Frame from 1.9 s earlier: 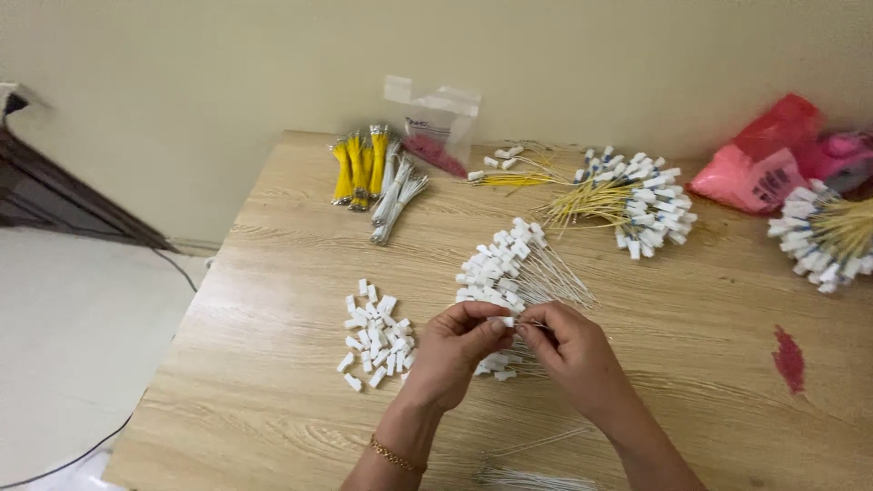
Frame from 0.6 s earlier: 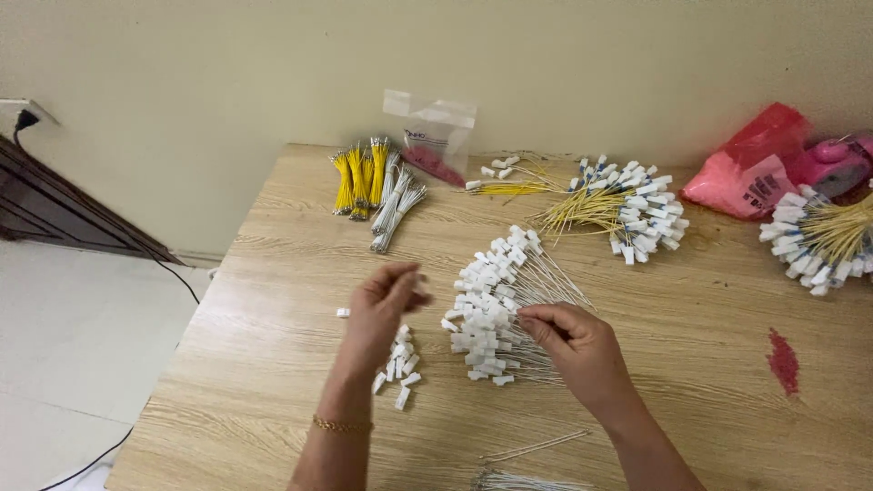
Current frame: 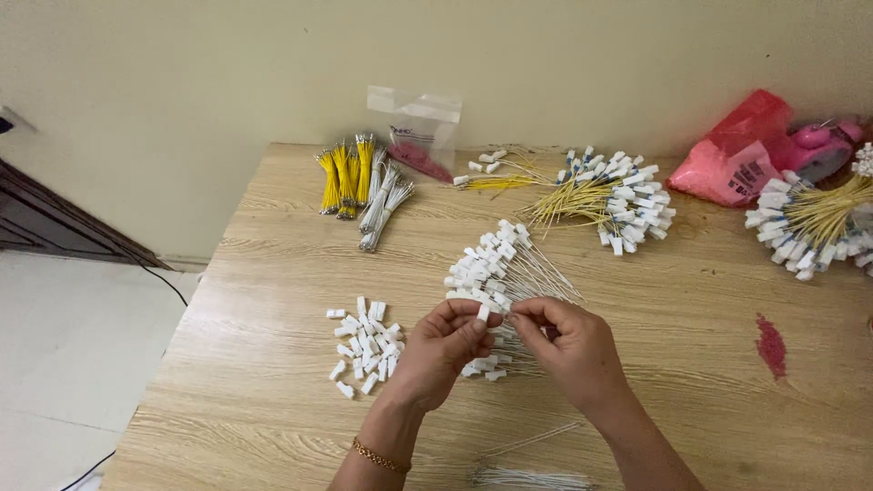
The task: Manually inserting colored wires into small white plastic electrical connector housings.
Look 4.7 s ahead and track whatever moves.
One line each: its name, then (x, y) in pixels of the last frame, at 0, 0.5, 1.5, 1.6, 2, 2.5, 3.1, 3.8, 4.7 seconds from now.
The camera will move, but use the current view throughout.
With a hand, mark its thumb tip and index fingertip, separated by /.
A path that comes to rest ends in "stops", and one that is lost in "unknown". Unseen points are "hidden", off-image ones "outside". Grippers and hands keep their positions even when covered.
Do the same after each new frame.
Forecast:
bunch of white wires: (529, 479) (529, 479) (529, 479) (529, 479) (529, 479) (487, 467) (536, 390) (489, 468) (537, 337)
white connector housing: hidden hidden hidden hidden hidden hidden (477, 358) (479, 364) (481, 334)
left hand: (477, 322)/(482, 306) (471, 317)/(484, 308) (480, 321)/(489, 314) (481, 321)/(490, 315) (365, 294)/(349, 289) (361, 301)/(352, 301) (473, 368)/(484, 355) (477, 375)/(483, 359) (477, 340)/(484, 328)
right hand: (516, 324)/(515, 311) (516, 326)/(519, 317) (510, 333)/(514, 327) (511, 332)/(516, 326) (510, 347)/(511, 339) (500, 489)/(505, 454) (540, 410)/(542, 410) outside/(504, 461) (519, 347)/(509, 344)

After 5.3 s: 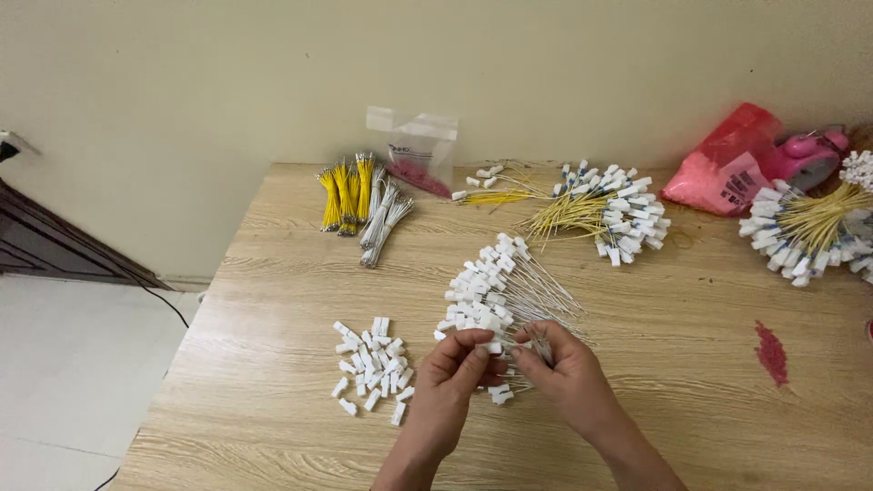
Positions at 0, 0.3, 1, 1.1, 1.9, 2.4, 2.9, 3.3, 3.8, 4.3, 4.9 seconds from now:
bunch of white wires: (540, 348) (540, 348) (535, 353) (535, 352) (526, 344) (543, 333) (536, 354) (528, 361) (524, 357) (517, 351) (530, 341)
white connector housing: hidden hidden hidden hidden hidden hidden (471, 333) (492, 347) (494, 348) hidden hidden
left hand: (481, 350)/(492, 337) (477, 347)/(488, 335) (482, 349)/(493, 339) (482, 350)/(492, 339) (354, 316)/(334, 308) (341, 325)/(332, 316) (460, 330)/(464, 326) (477, 341)/(482, 342) (480, 343)/(483, 343) (446, 325)/(423, 304) (392, 327)/(382, 320)
right hand: (520, 355)/(516, 344) (520, 357)/(513, 350) (520, 358)/(519, 340) (521, 360)/(520, 341) (532, 347)/(525, 325) (526, 345)/(528, 348) (518, 357)/(516, 353) (515, 368)/(521, 352) (515, 363)/(518, 350) (510, 353)/(506, 338) (522, 346)/(529, 335)

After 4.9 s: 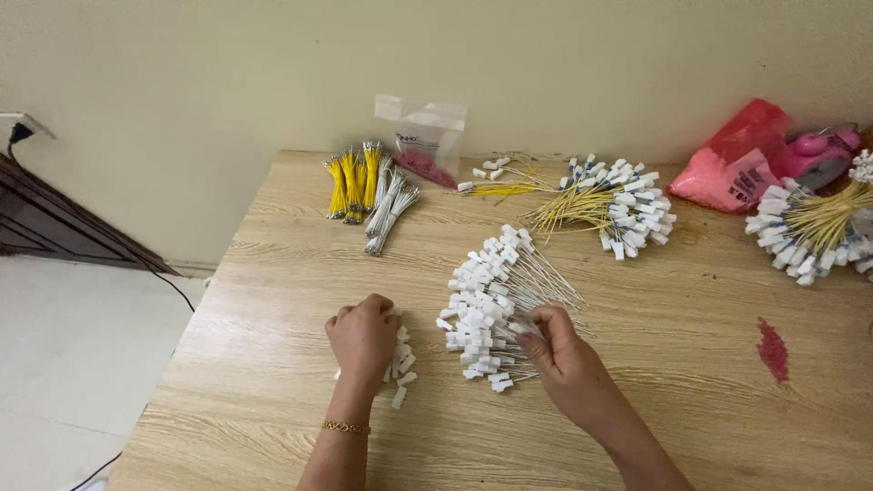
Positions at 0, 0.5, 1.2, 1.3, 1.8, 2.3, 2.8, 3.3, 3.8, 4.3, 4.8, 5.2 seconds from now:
bunch of white wires: (532, 329) (531, 339) (537, 342) (534, 342) (531, 339) (519, 335) (539, 319) (535, 330) (539, 333) (534, 341) (529, 340) (522, 344)
left hand: (396, 315)/(386, 307) (485, 336)/(493, 328) (478, 332)/(488, 329) (483, 334)/(492, 333) (484, 336)/(490, 334) (485, 326)/(483, 313) (398, 309)/(391, 311) (486, 323)/(495, 325) (492, 328)/(501, 335) stops
right hand: (524, 335)/(532, 324) (513, 347)/(513, 345) (517, 347)/(516, 341) (516, 349)/(516, 342) (518, 349)/(520, 339) (509, 346)/(508, 340) (530, 323)/(533, 314) (521, 337)/(515, 331) (520, 340)/(515, 331) (517, 347)/(517, 344) stops

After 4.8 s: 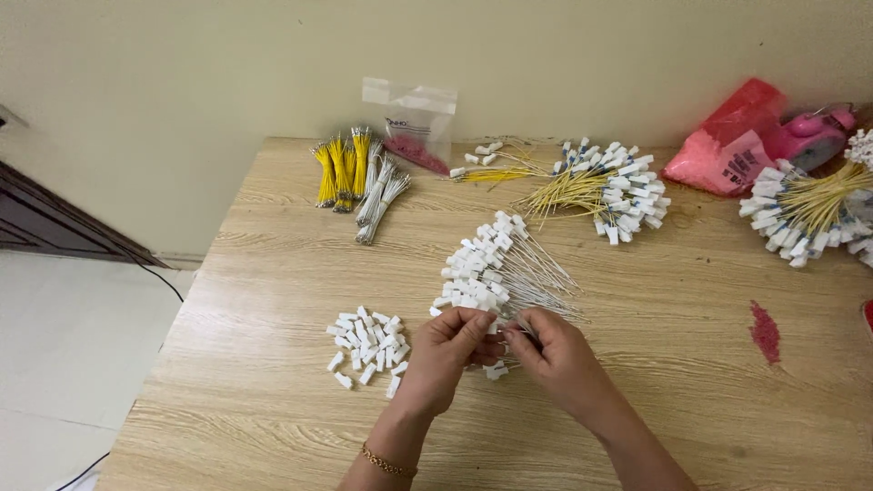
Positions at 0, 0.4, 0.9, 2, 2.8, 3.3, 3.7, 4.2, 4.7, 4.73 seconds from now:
bunch of white wires: (524, 329) (516, 333) (510, 320) (534, 318) (526, 333) (524, 331) (520, 333) (523, 311) (526, 322) (526, 323)
left hand: (481, 317)/(490, 325) (484, 321)/(494, 328) (421, 324)/(408, 303) (468, 309)/(485, 317) (467, 308)/(485, 317) (470, 310)/(487, 318) (479, 313)/(488, 323) (375, 317)/(363, 308) (457, 316)/(465, 318) (463, 318)/(471, 320)
right hand: (508, 335)/(510, 332) (506, 339)/(510, 333) (508, 321)/(503, 316) (512, 330)/(510, 326) (508, 335)/(514, 320) (508, 336)/(509, 330) (504, 335)/(508, 337) (514, 319)/(514, 308) (511, 331)/(506, 328) (511, 332)/(506, 328)

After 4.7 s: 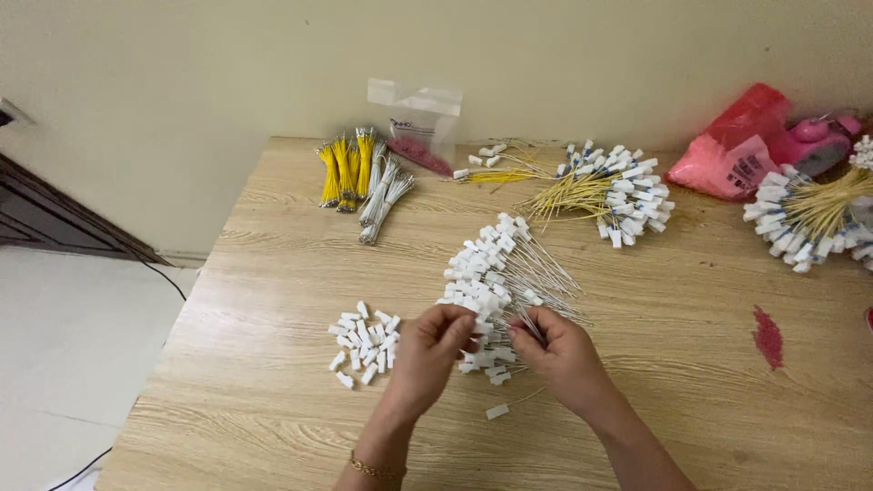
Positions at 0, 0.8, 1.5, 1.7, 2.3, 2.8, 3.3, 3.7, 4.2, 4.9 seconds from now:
white connector housing: (473, 319) (494, 330) (484, 324) (486, 324) (492, 329) hidden hidden hidden hidden hidden
white connector housing: hidden hidden hidden hidden hidden hidden hidden (440, 291) (478, 316) (489, 328)
left hand: (466, 320)/(474, 322) (489, 328)/(495, 333) (471, 315)/(485, 318) (473, 314)/(488, 318) (478, 319)/(491, 321) (434, 299)/(421, 284) (366, 305)/(359, 310) (425, 297)/(434, 289) (462, 305)/(470, 311) (477, 311)/(477, 327)

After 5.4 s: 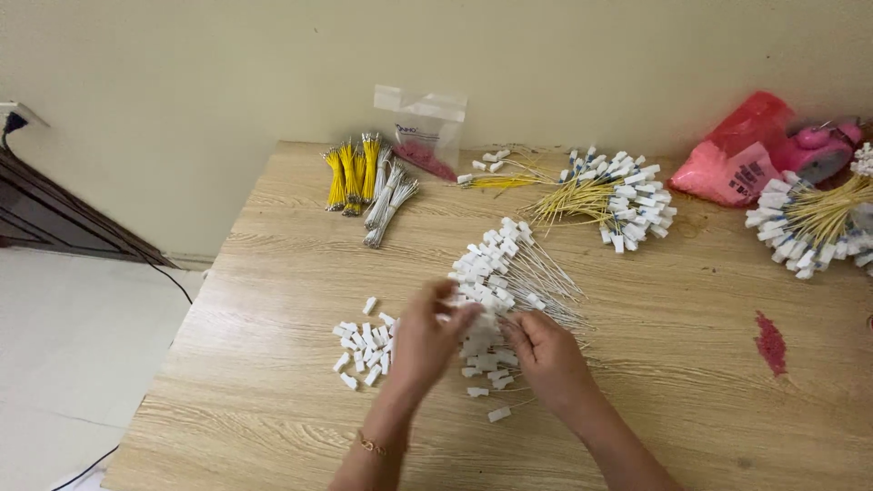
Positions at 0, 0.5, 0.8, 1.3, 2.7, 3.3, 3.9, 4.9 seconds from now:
bunch of white wires: (514, 325) (528, 315) (532, 326) (526, 337) (548, 357) (547, 366) (530, 337) (552, 339)
white connector housing: hidden hidden (442, 316) (496, 327) (501, 342) (509, 355) (496, 325) hidden
left hand: (474, 305)/(459, 290) (370, 302)/(369, 298) (433, 299)/(434, 289) (493, 326)/(496, 330) (484, 337)/(492, 326) (492, 351)/(499, 341) (478, 322)/(486, 313) (374, 317)/(380, 305)
right hand: (505, 330)/(506, 325) (519, 323)/(521, 317) (513, 332)/(512, 331) (512, 342)/(507, 336) (534, 363)/(537, 351) (532, 368)/(534, 359) (514, 337)/(517, 339) (536, 344)/(532, 334)

